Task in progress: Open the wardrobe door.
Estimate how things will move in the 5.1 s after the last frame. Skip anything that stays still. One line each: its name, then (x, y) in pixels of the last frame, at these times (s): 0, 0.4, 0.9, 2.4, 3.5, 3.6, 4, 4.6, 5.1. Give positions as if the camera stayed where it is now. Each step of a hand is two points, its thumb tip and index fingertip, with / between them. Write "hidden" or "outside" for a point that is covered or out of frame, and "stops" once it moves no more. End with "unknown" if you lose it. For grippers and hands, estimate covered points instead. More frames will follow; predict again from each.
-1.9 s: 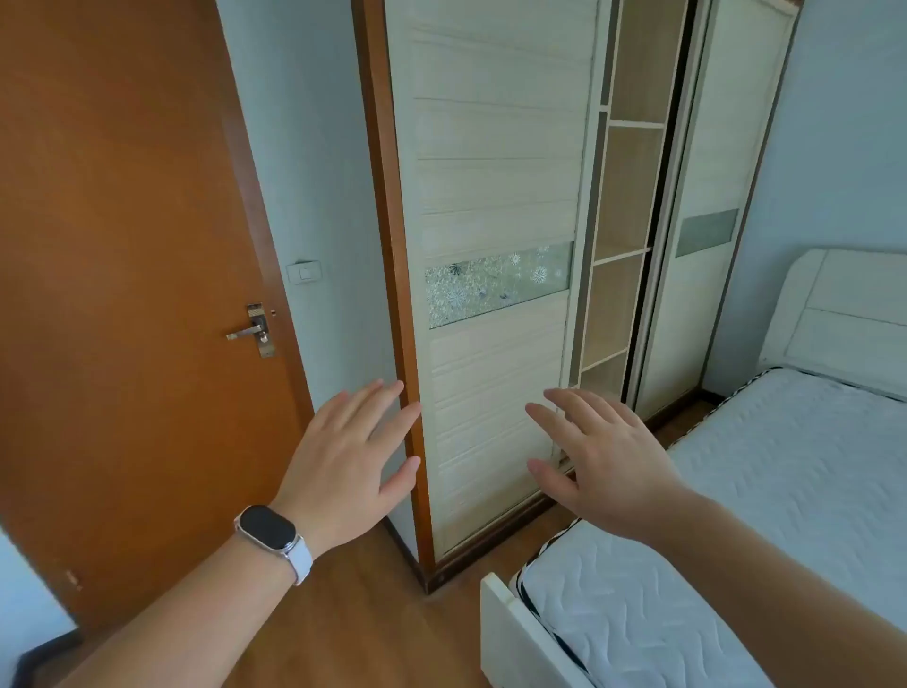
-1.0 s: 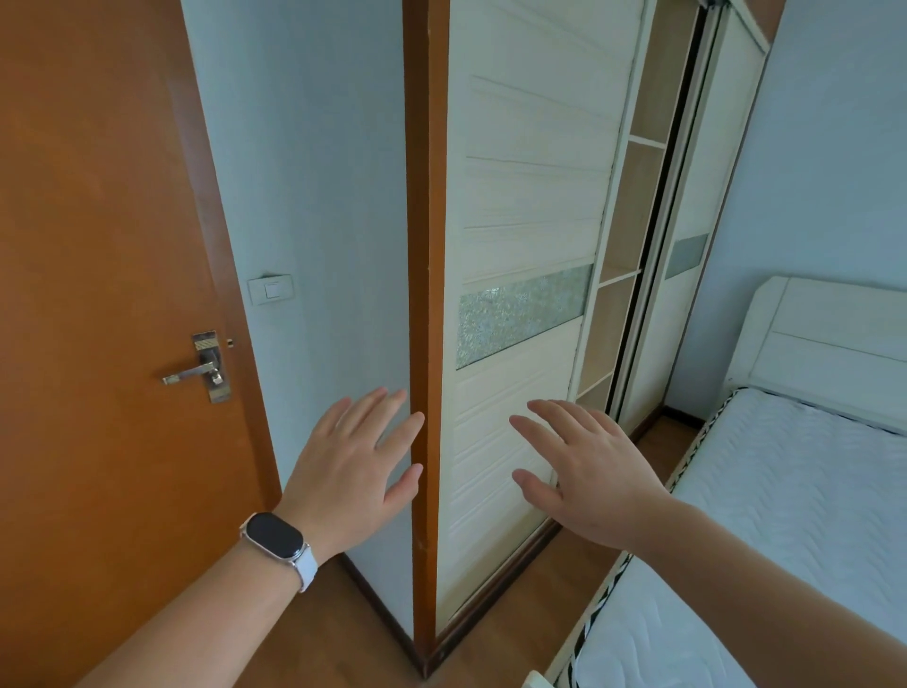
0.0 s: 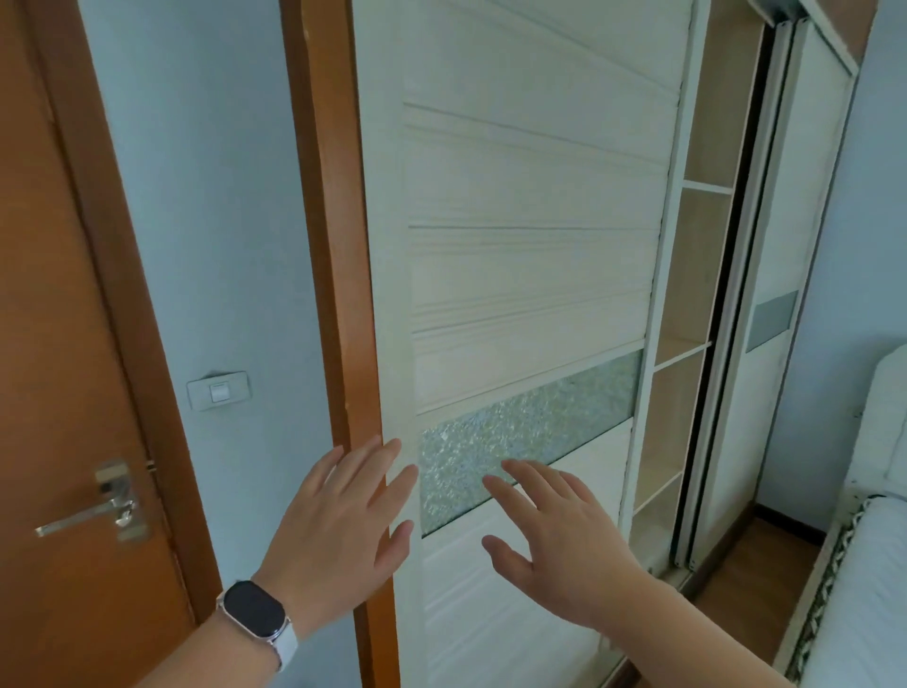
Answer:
cream sliding wardrobe door: (531, 362) (531, 362) (528, 349) (549, 338) (615, 329) (621, 328) (628, 329) (634, 322) (648, 319)
left hand: (403, 520)/(398, 481) (416, 397)/(411, 365) (404, 357)/(401, 327) (478, 340)/(473, 310) (572, 319)/(568, 296) (576, 317)/(572, 296) (588, 316)/(586, 296) (606, 312)/(604, 295) (624, 308)/(622, 291)
right hand: (490, 539)/(493, 485) (464, 424)/(470, 381) (428, 366)/(439, 330) (499, 342)/(505, 310) (583, 316)/(585, 295) (585, 315)/(587, 295) (600, 313)/(601, 293) (618, 311)/(619, 291) (633, 308)/(635, 288)

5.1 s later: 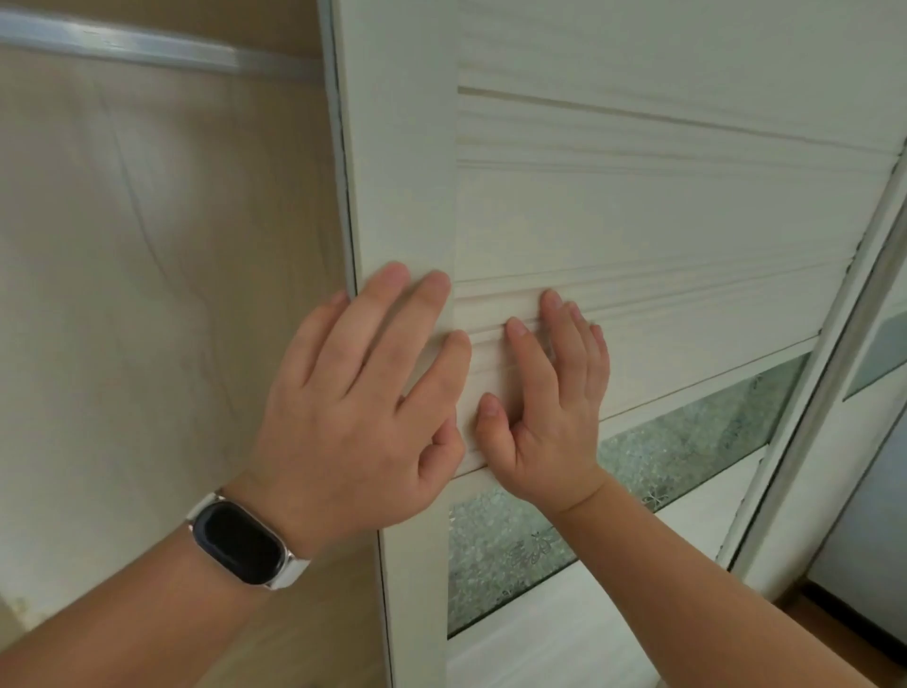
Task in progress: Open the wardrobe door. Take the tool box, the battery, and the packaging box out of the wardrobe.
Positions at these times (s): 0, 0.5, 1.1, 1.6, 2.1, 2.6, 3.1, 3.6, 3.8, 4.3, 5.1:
cream sliding wardrobe door: (631, 348) (691, 358) outside stops
left hand: (435, 386)/(440, 329) (513, 366)/(510, 324) (417, 496)/(438, 436) (225, 631)/(257, 566) outside/(169, 658) outside outside outside outside outside outside
right hand: (491, 378)/(512, 313) (557, 359)/(577, 303) (547, 477)/(568, 425) (287, 653)/(332, 577) (235, 664)/(275, 614) outside/(275, 687) outside outside outside outside outside

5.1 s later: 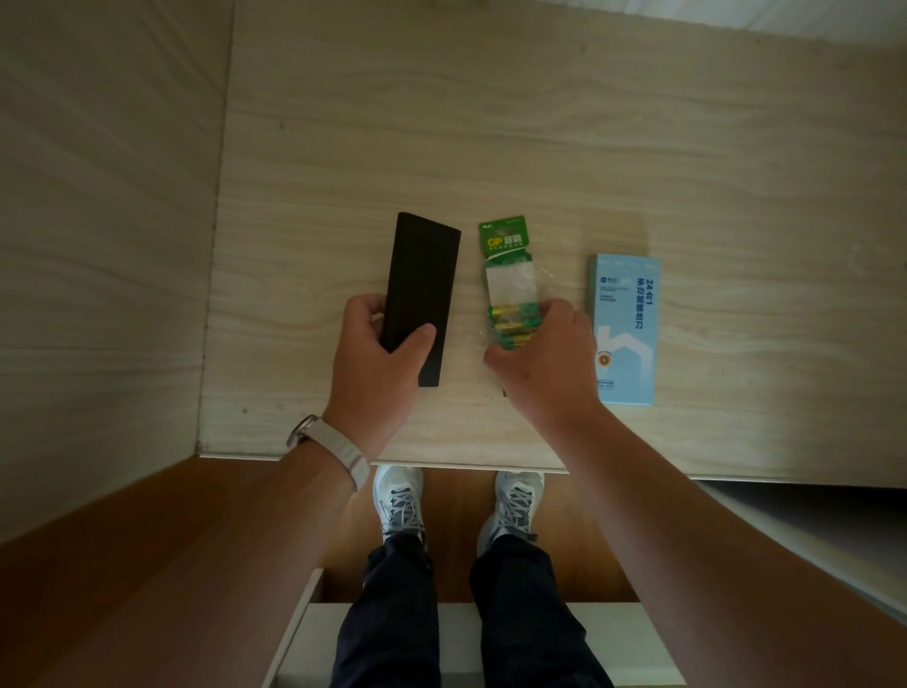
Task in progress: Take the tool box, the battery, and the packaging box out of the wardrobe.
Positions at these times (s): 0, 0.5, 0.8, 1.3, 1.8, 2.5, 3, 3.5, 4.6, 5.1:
black screwdriver tool box: (419, 298) (428, 312) (433, 314) (440, 306) (432, 319) (458, 290) (487, 269) (513, 251) hidden hidden
green battery pack: (512, 301) (508, 306) (517, 308) (485, 292) (466, 306) (483, 285) (504, 276) (526, 259) hidden hidden
left hand: (427, 321)/(399, 303) (435, 330)/(411, 314) (441, 333)/(421, 311) (445, 316)/(455, 320) (456, 339)/(457, 330) (481, 312)/(480, 300) (505, 298)/(505, 287) (533, 286)/(529, 271) unknown
right hand: (495, 347)/(537, 312) (501, 339)/(521, 318) (510, 340)/(525, 318) (474, 329)/(493, 303) (459, 342)/(470, 336) (597, 334)/(625, 310) (587, 342)/(644, 328) (617, 349)/(638, 334) unknown

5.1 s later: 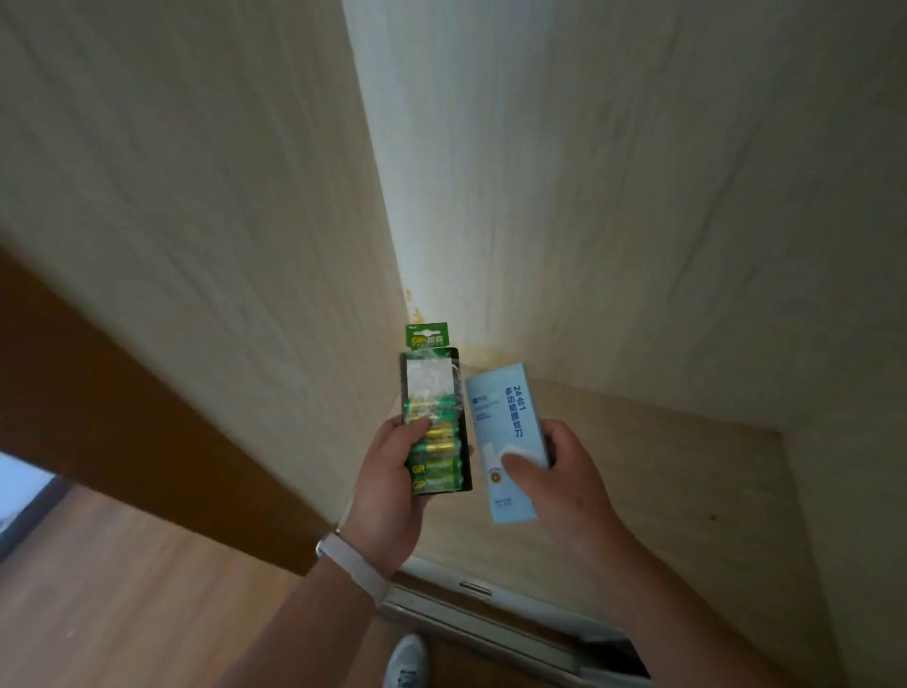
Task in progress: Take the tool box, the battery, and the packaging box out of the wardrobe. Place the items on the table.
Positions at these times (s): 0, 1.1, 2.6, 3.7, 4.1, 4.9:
black screwdriver tool box: (462, 426) outside outside hidden hidden hidden
green battery pack: (432, 411) outside outside hidden hidden hidden
light blue packaging box: (509, 441) outside outside hidden hidden hidden
left hand: (438, 422)/(436, 418) outside outside unknown
right hand: (508, 460)/(516, 440) outside outside unknown

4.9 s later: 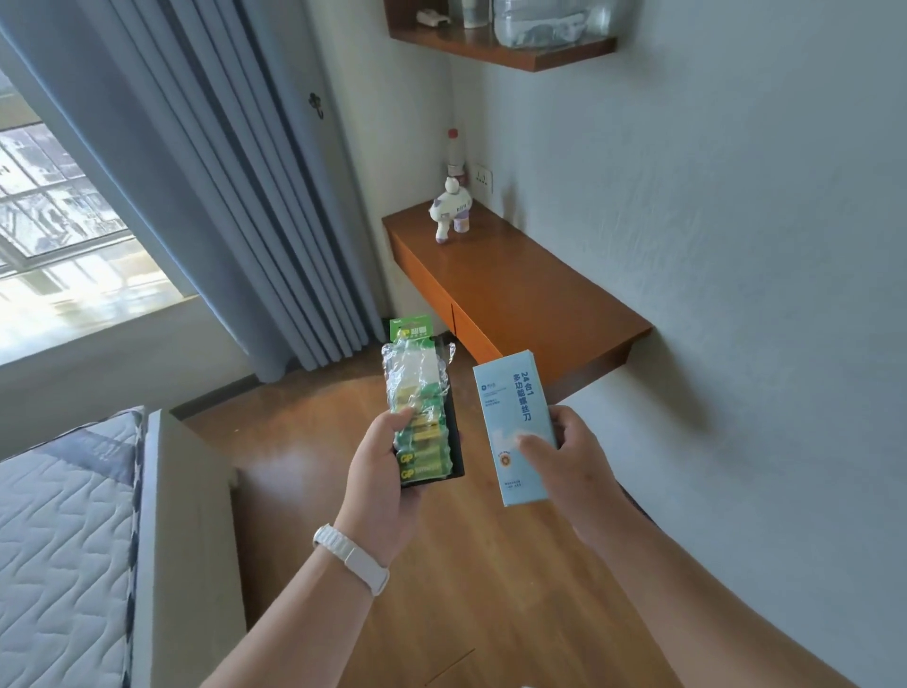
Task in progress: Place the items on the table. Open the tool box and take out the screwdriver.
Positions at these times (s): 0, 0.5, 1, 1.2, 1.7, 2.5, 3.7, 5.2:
black screwdriver tool box: (452, 418) (383, 326) (352, 272) (374, 260) (446, 220) (527, 222) (511, 245) (505, 216)
green battery pack: (418, 401) (353, 305) (322, 247) (346, 233) (429, 192) (518, 186) (509, 214) (504, 188)
light blue packaging box: (516, 428) (431, 309) (378, 247) (406, 239) (474, 197) (548, 225) (542, 297) (525, 233)
left hand: (414, 415)/(421, 408) (352, 319)/(364, 323) (326, 263)/(341, 269) (351, 250)/(366, 257) (428, 209)/(437, 220) (516, 208)/(523, 215) (503, 230)/(511, 242) (501, 218)/(509, 223)
right hand: (517, 438)/(523, 412) (441, 323)/(450, 315) (396, 265)/(404, 258) (422, 258)/(429, 249) (482, 216)/(490, 210) (552, 244)/(564, 239) (539, 307)/(546, 321) (502, 213)/(509, 218)

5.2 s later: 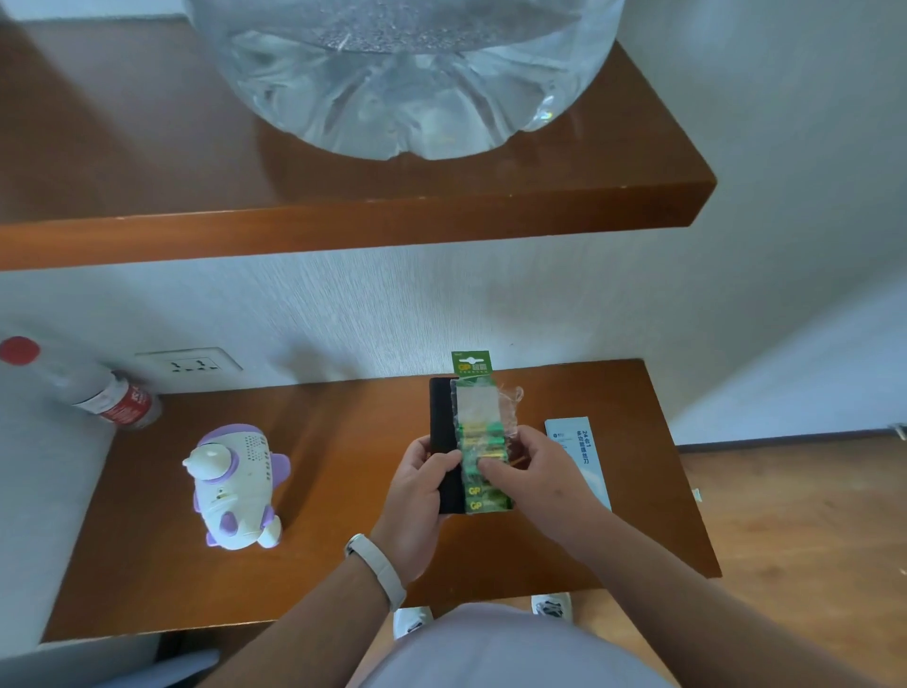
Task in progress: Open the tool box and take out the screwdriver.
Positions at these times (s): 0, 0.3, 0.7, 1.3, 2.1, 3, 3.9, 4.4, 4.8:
black screwdriver tool box: (445, 437) (455, 440) (438, 450) (413, 466) (510, 430) (498, 464) (484, 473) (476, 460) (450, 431)
green battery pack: (480, 433) (499, 427) (516, 445) (504, 458) (534, 516) stops
left hand: (457, 453)/(458, 440) (458, 453)/(459, 440) (433, 460)/(433, 447) (406, 477)/(406, 464) (491, 417)/(508, 418) (489, 454)/(485, 429) (464, 429)/(465, 419) (451, 403)/(451, 391) (413, 390)/(413, 369)
right hand: (477, 455)/(487, 446) (493, 453)/(505, 443) (510, 469)/(519, 458) (505, 479)/(516, 475) (536, 407)/(529, 413) (489, 434)/(489, 413) (474, 427)/(475, 421) (478, 425)/(480, 433) (486, 471)/(489, 476)

